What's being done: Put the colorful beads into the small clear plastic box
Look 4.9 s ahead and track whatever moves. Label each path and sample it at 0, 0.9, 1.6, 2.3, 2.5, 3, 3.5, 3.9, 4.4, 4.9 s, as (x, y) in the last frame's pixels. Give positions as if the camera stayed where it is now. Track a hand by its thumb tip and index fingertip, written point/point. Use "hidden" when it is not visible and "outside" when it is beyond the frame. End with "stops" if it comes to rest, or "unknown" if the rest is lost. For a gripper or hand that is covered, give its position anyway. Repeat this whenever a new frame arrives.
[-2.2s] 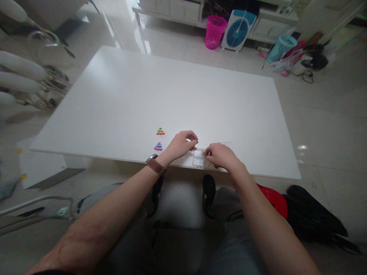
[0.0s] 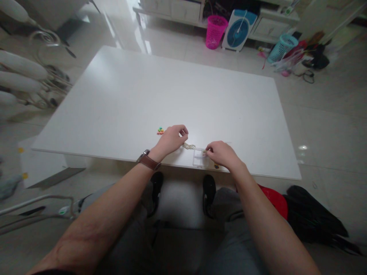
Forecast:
pale gold beaded ring: (186, 145) (185, 145) (187, 145) (189, 146) (190, 146) (190, 147) (190, 146) (190, 147) (199, 144) (198, 143)
left hand: (186, 136)/(188, 137) (182, 139)/(184, 139) (181, 141)/(184, 142) (186, 143)/(186, 144) (186, 144)/(189, 145) (186, 144)/(187, 146) (189, 146)/(190, 146) (188, 146)/(188, 147) (196, 144)/(197, 144) (197, 144)/(200, 142)
right hand: (208, 152)/(206, 154) (209, 151)/(207, 152) (208, 151)/(207, 150) (209, 151)/(207, 150) (208, 152)/(207, 151) (208, 152)/(206, 151) (207, 152)/(206, 151) (207, 152)/(206, 152) (204, 146)/(201, 146) (200, 143)/(199, 144)

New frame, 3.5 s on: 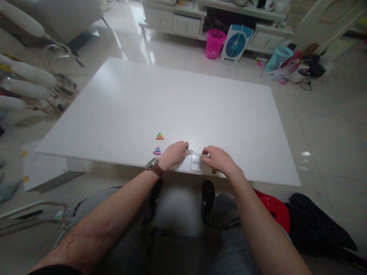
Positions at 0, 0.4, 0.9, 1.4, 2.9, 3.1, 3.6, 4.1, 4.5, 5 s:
pale gold beaded ring: (187, 151) (188, 152) (195, 149) (194, 148) (194, 149) (194, 148) (194, 148) (195, 148) (195, 149) (195, 152)
left hand: (186, 151)/(187, 151) (185, 151)/(185, 152) (192, 150)/(194, 149) (193, 150)/(196, 147) (193, 149)/(197, 150) (193, 150)/(198, 148) (194, 150)/(198, 148) (197, 151)/(199, 151) (195, 154)/(199, 153) (194, 158)/(198, 157)
right hand: (203, 157)/(203, 157) (203, 157)/(203, 157) (200, 151)/(198, 152) (196, 149)/(195, 149) (193, 149)/(194, 149) (194, 149)/(195, 148) (193, 149)/(194, 148) (195, 149)/(195, 148) (195, 151)/(194, 150) (196, 154)/(195, 152)

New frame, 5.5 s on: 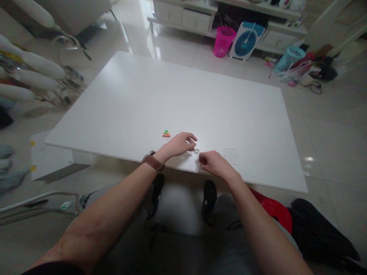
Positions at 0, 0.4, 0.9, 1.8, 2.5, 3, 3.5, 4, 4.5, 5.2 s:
pale gold beaded ring: (197, 151) (197, 151) (197, 151) (197, 151) (195, 151) (195, 152) (195, 152) (197, 152) (203, 157) (204, 158)
left hand: (194, 146)/(197, 143) (196, 144)/(198, 143) (196, 144)/(198, 143) (192, 150)/(199, 150) (191, 152)/(196, 152) (190, 153)/(191, 154) (191, 149)/(193, 150) (194, 150)/(195, 151) (199, 156)/(198, 157) (198, 157)/(199, 159)

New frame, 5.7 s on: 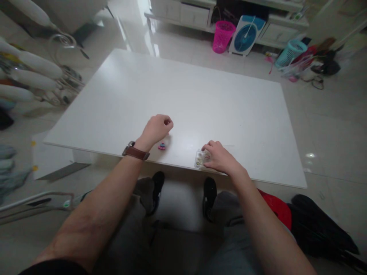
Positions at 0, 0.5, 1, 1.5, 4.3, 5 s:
small clear plastic box: (202, 159) (194, 158) (184, 157) (176, 192) hidden (185, 164)
left hand: (171, 125)/(173, 127) (162, 146)/(162, 141) (159, 143)/(161, 139) (185, 252)/(185, 251) unknown
right hand: (206, 163)/(202, 154) (200, 164)/(192, 150) (188, 158)/(185, 148) (245, 267)/(239, 248) unknown

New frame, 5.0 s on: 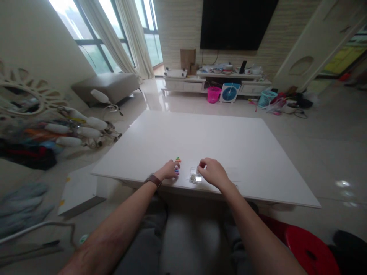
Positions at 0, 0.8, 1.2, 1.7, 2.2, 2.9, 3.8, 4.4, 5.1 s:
purple and blue beads: (177, 170) (178, 169) (179, 168) (183, 169) (186, 172) (192, 169) (193, 170) (189, 170) (189, 171)
left hand: (176, 176)/(180, 168) (178, 173)/(180, 172) (179, 173)/(181, 172) (183, 172)/(185, 171) (187, 175)/(188, 173) (194, 172)/(194, 170) (192, 171)/(192, 169) (191, 173)/(190, 170) (189, 173)/(189, 171)
right hand: (200, 167)/(200, 170) (203, 171)/(203, 173) (201, 172)/(201, 174) (200, 173)/(200, 175) (197, 176)/(197, 177) (193, 171)/(192, 170) (195, 170)/(194, 170) (199, 177)/(198, 178) (203, 179)/(201, 178)

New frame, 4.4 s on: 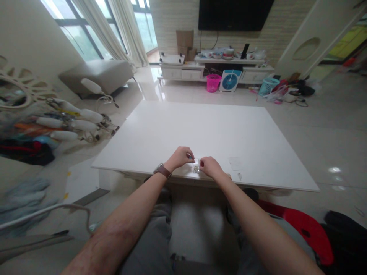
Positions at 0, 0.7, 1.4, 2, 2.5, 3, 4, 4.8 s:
left hand: (195, 162)/(194, 160) (194, 162)/(193, 160) (194, 163)/(194, 161) (195, 163)/(193, 161) (195, 163)/(195, 162) (198, 163)/(193, 161) (188, 155)/(185, 152) (190, 160)/(190, 154)
right hand: (203, 167)/(202, 167) (207, 168)/(206, 167) (207, 171)/(203, 170) (204, 172)/(202, 169) (202, 163)/(199, 162) (196, 161)/(197, 161) (203, 167)/(201, 168) (203, 168)/(201, 170)

